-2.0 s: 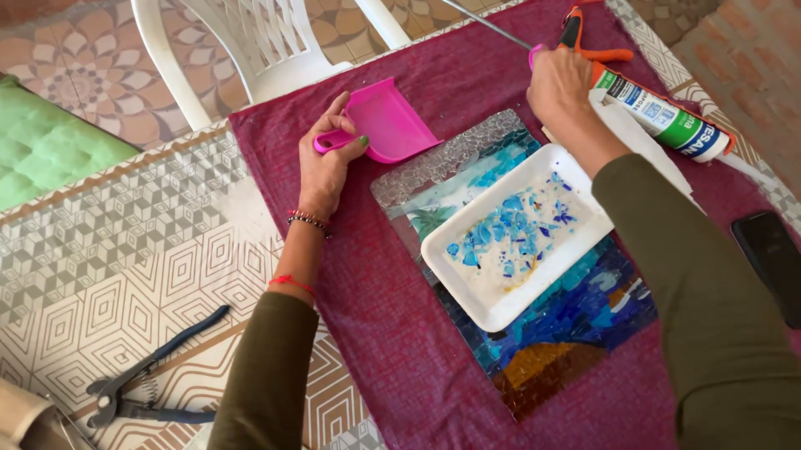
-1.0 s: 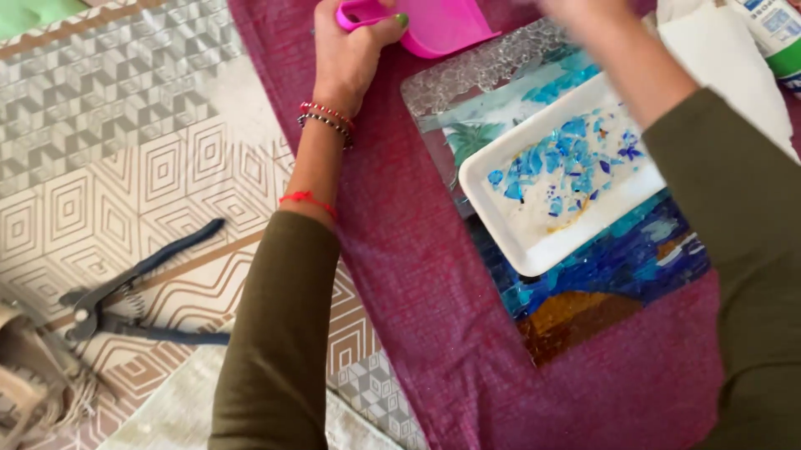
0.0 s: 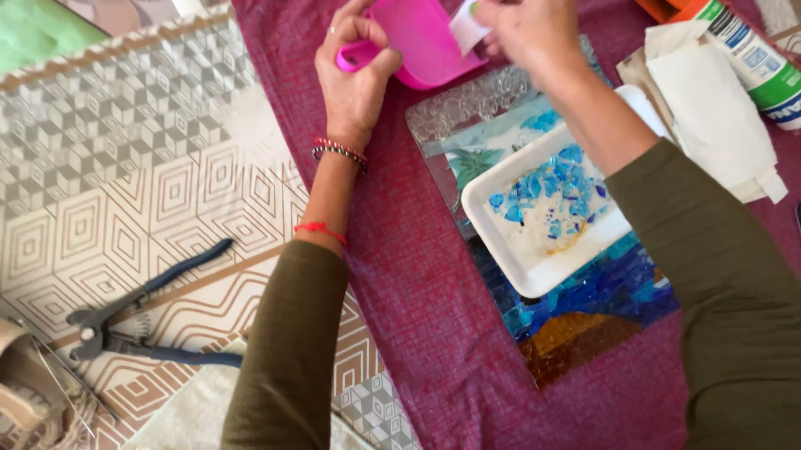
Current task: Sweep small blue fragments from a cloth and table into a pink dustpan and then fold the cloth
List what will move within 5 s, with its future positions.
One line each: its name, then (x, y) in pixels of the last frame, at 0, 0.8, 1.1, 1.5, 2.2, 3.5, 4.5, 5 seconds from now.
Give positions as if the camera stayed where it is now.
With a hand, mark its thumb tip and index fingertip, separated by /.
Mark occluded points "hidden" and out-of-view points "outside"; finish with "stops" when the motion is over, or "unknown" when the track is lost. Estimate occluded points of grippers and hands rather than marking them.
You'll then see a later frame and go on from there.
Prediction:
pink dustpan: (423, 42) (385, 53) (384, 51) (383, 59) (384, 55) (378, 54) (288, 112) (278, 123)
small pink hand brush: (471, 21) outside outside outside outside outside outside outside
left hand: (392, 57)/(385, 47) (353, 85)/(350, 76) (353, 83)/(351, 74) (355, 86)/(353, 75) (355, 87)/(353, 78) (353, 90)/(350, 80) (263, 153)/(254, 144) (257, 164)/(248, 155)
right hand: (480, 8)/(483, 3) outside outside outside outside (461, 6)/outside outside outside

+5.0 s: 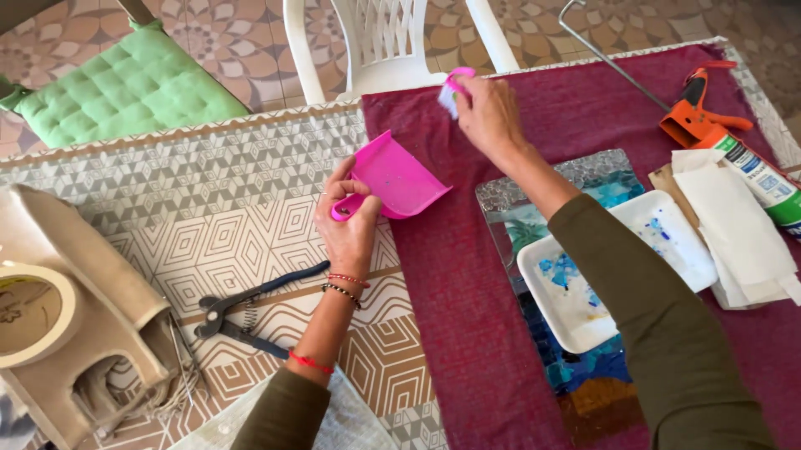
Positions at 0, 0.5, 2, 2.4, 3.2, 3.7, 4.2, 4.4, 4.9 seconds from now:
pink dustpan: (396, 176) (398, 182) (396, 187) (398, 187) (404, 196) (402, 220) (405, 222) (419, 246) (465, 445)
small pink hand brush: (453, 87) (393, 72) (394, 103) (387, 116) (478, 88) (420, 191) (446, 210) (467, 258) outside
left hand: (373, 203)/(370, 195) (381, 214)/(378, 206) (386, 222)/(380, 214) (386, 223)/(379, 215) (379, 226)/(370, 221) (375, 246)/(371, 237) (377, 255)/(371, 245) (401, 287)/(391, 279) outside
right hand: (456, 95)/(452, 80) (391, 81)/(387, 67) (409, 121)/(397, 115) (393, 129)/(393, 129) (489, 97)/(479, 80) (422, 206)/(417, 202) (449, 223)/(447, 213) (463, 275)/(472, 272) outside

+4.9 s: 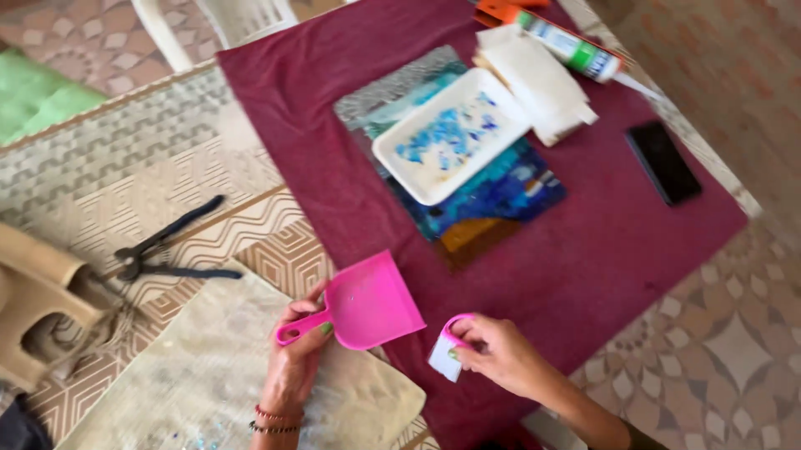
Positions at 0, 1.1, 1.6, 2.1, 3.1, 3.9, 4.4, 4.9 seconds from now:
orange caulking gun with sealant tube: (526, 22) (529, 22) (510, 14) (481, 10) (430, 3) (393, 3) (386, 10) (386, 10)
left hand: (331, 328)/(318, 311) (335, 130)/(326, 103) (314, 115)/(316, 108) (322, 161)/(328, 156) (212, 126)/(216, 116) (224, 89)/(229, 102) (270, 181)/(271, 183) (358, 228)/(361, 222)
right hand: (453, 353)/(446, 330) (515, 20)/(526, 18) (527, 50)/(501, 21) unknown

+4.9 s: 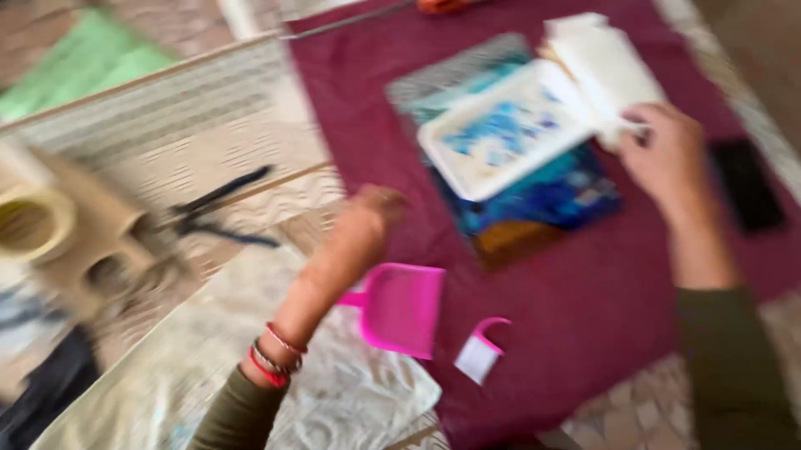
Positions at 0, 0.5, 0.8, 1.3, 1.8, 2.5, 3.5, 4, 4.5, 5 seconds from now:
pink dustpan: (399, 309) (399, 309) (399, 309) (399, 309) (399, 309) (399, 309) (399, 309) (406, 308) (471, 206) (564, 195)
small pink hand brush: (482, 349) (482, 349) (482, 349) (482, 349) (482, 349) (482, 349) (482, 349) (482, 349) (475, 363) (512, 364)
white foam tray of blue glass pieces: (507, 130) (516, 127) (480, 119) (363, 95) (337, 97) (413, 86) (454, 75) stops
stack of white paper napkins: (603, 77) (610, 74) (604, 74) (644, 54) (696, 38) (478, 62) (468, 164) (473, 147) stops
left hand: (403, 216)/(406, 211) (455, 142)/(422, 134) (396, 126)/(391, 108) (287, 126)/(274, 103) (262, 135)/(247, 113) (355, 103)/(342, 82) (357, 313)/(360, 256) (365, 324)/(360, 293) (441, 273)/(442, 251) (546, 244)/(543, 244)
right hand: (628, 135)/(625, 116) (610, 135)/(638, 88) (597, 134)/(634, 74) (633, 108)/(658, 59) (679, 67)/(709, 22) (502, 137)/(513, 82) (529, 210)/(506, 173) (529, 174)/(500, 113) (489, 372)/(482, 339) (520, 377)/(505, 343)

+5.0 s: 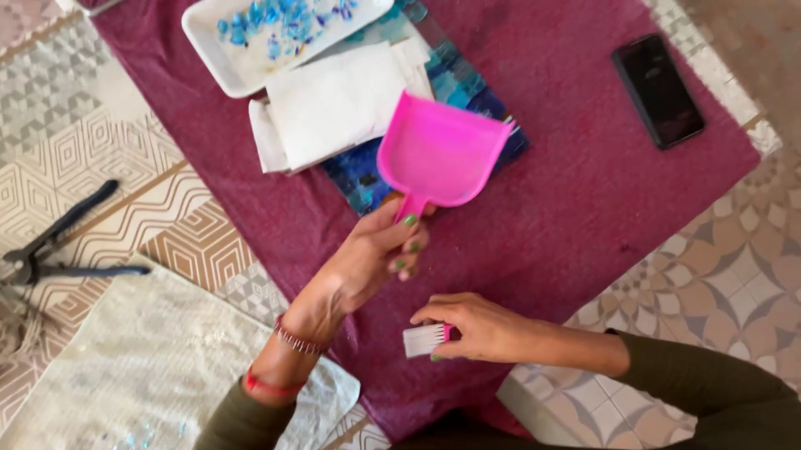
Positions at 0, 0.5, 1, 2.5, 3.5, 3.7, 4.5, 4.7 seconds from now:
pink dustpan: (439, 153) (314, 308) (367, 332) (373, 339) (388, 364) (381, 369) (317, 376) outside
small pink hand brush: (433, 337) (540, 193) (524, 181) (443, 239) (475, 249) (385, 375) (359, 360) (311, 337)
left hand: (418, 218)/(418, 218) (285, 366)/(289, 397) (348, 385)/(324, 382) (349, 380)/(331, 383) (367, 413)/(341, 414) (367, 414)/(342, 413) outside outside
right hand: (433, 356)/(415, 323) (541, 206)/(538, 186) (524, 192)/(532, 165) (433, 256)/(428, 248) (469, 264)/(464, 253) (389, 375)/(377, 358) (347, 383)/(344, 366) (307, 358)/(298, 350)

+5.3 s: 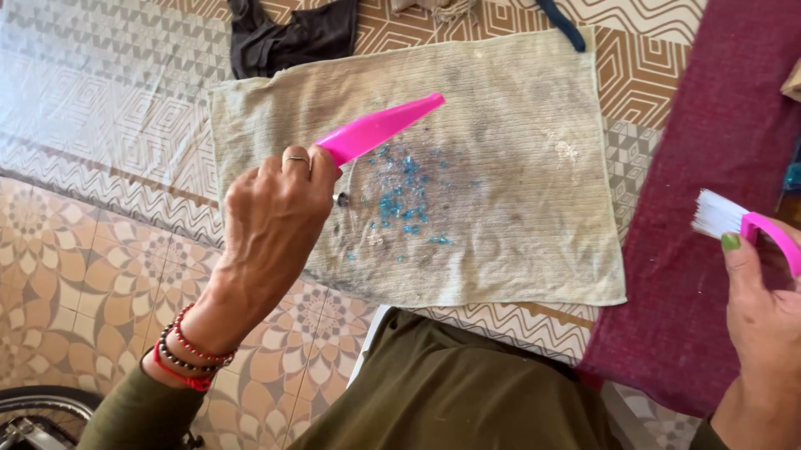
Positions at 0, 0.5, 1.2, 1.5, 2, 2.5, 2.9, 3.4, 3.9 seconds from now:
pink dustpan: (376, 130) (617, 187) (603, 182) (595, 230) (590, 231) (591, 186) (668, 194) outside outside
small pink hand brush: (741, 222) (780, 181) (665, 179) outside (765, 270) (788, 158) outside outside outside
left hand: (335, 159)/(312, 163) (586, 204)/(543, 199) (587, 183)/(539, 190) (578, 225)/(535, 229) (570, 228)/(527, 231) (567, 197)/(525, 203) (620, 201)/(589, 211) outside outside
right hand: (736, 232)/(752, 222) (770, 185)/(784, 171) (664, 188)/(669, 170) outside (742, 272)/(750, 267) (770, 169)/(781, 169) outside outside outside

